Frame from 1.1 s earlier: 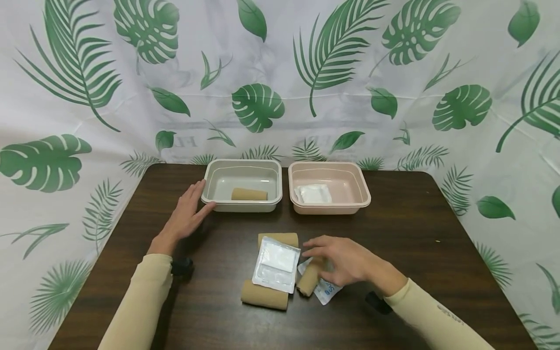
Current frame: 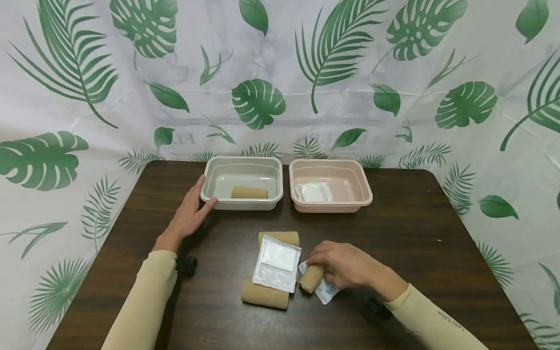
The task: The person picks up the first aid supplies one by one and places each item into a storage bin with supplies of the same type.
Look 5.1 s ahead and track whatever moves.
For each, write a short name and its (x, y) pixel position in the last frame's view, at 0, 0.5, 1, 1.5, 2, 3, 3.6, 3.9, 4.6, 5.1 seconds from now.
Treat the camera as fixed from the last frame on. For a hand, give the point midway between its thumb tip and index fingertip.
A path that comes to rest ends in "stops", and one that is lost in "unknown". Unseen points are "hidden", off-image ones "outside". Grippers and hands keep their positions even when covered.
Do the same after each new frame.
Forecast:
small tan bandage roll: (314, 273) (315, 250) (294, 220) (273, 203) (256, 191) (253, 176) stops
right hand: (318, 269) (318, 249) (299, 219) (279, 202) (263, 190) (261, 182) (263, 187) (269, 192) (287, 234) (285, 240)

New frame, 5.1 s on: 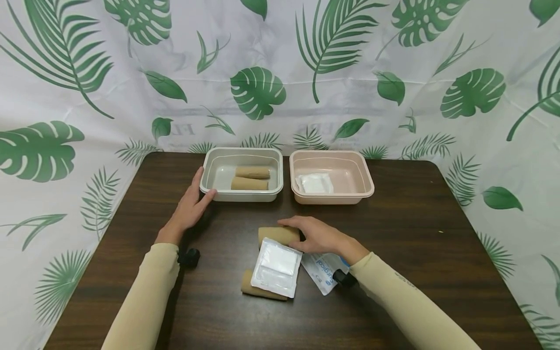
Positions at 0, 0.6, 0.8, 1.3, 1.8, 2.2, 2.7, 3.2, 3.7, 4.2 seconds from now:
thick tan bandage roll: (278, 235) (280, 234) (282, 231) (278, 220) (275, 210) (270, 199) (258, 179) (254, 172) stops
white gauze packet: (277, 267) (277, 267) (276, 264) (276, 254) (275, 244) stops
right hand: (285, 233) (286, 232) (287, 229) (286, 219) (284, 210) (279, 200) (267, 180) (262, 171) stops

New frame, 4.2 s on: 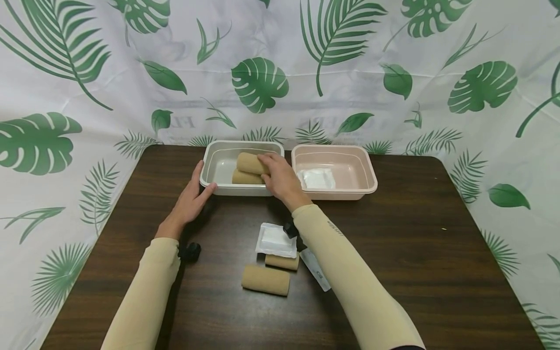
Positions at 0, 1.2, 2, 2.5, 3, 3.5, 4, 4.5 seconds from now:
right hand: (263, 165) (266, 161) (269, 164) (272, 163) (292, 160) (297, 185) (285, 221) (275, 265)

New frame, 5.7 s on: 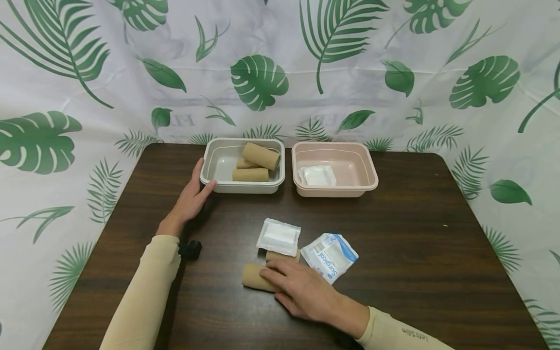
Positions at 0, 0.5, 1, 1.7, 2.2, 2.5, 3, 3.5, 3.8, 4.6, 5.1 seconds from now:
large tan bandage roll: (265, 279) (265, 278) (265, 278) (258, 283) (244, 263) (243, 234) (251, 190) (250, 172) (244, 169) (249, 168) (236, 163)
right hand: (269, 283) (271, 283) (270, 284) (264, 288) (253, 266) (252, 237) (258, 194) (257, 175) (252, 171) (256, 167) (242, 162)

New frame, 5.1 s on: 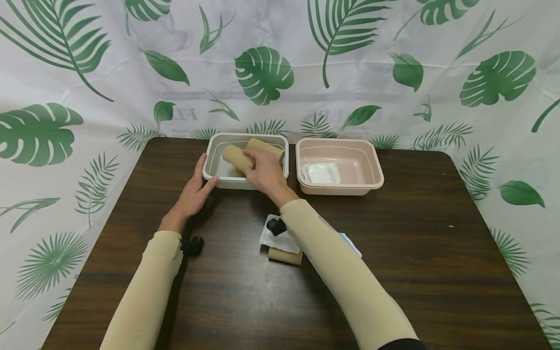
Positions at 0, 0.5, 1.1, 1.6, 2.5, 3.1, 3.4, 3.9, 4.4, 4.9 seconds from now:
large tan bandage roll: (240, 159) (239, 158) (238, 157) (229, 158) stops
small tan bandage roll: (285, 256) (285, 256) (285, 256) (285, 256) (285, 256) (285, 256) (286, 256) (287, 250) (288, 240) (289, 236)
white gauze packet: (279, 234) (279, 234) (279, 234) (279, 234) (279, 234) (279, 234) (279, 234) (286, 223) (287, 213) (287, 210)
right hand: (246, 158) (242, 154) (239, 155) (229, 162) (241, 169) (274, 209) (283, 252) (287, 261) (289, 249) (290, 241)

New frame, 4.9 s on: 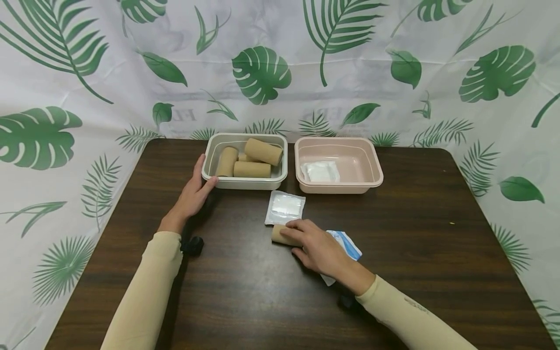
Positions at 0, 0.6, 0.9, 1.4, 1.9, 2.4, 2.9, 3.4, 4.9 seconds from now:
small tan bandage roll: (288, 235) (288, 236) (288, 239) (288, 244) (282, 236) (273, 209) (267, 176) (254, 164) (231, 170)
right hand: (289, 240) (291, 239) (292, 241) (290, 246) (285, 237) (277, 211) (271, 178) (256, 163) (239, 165)

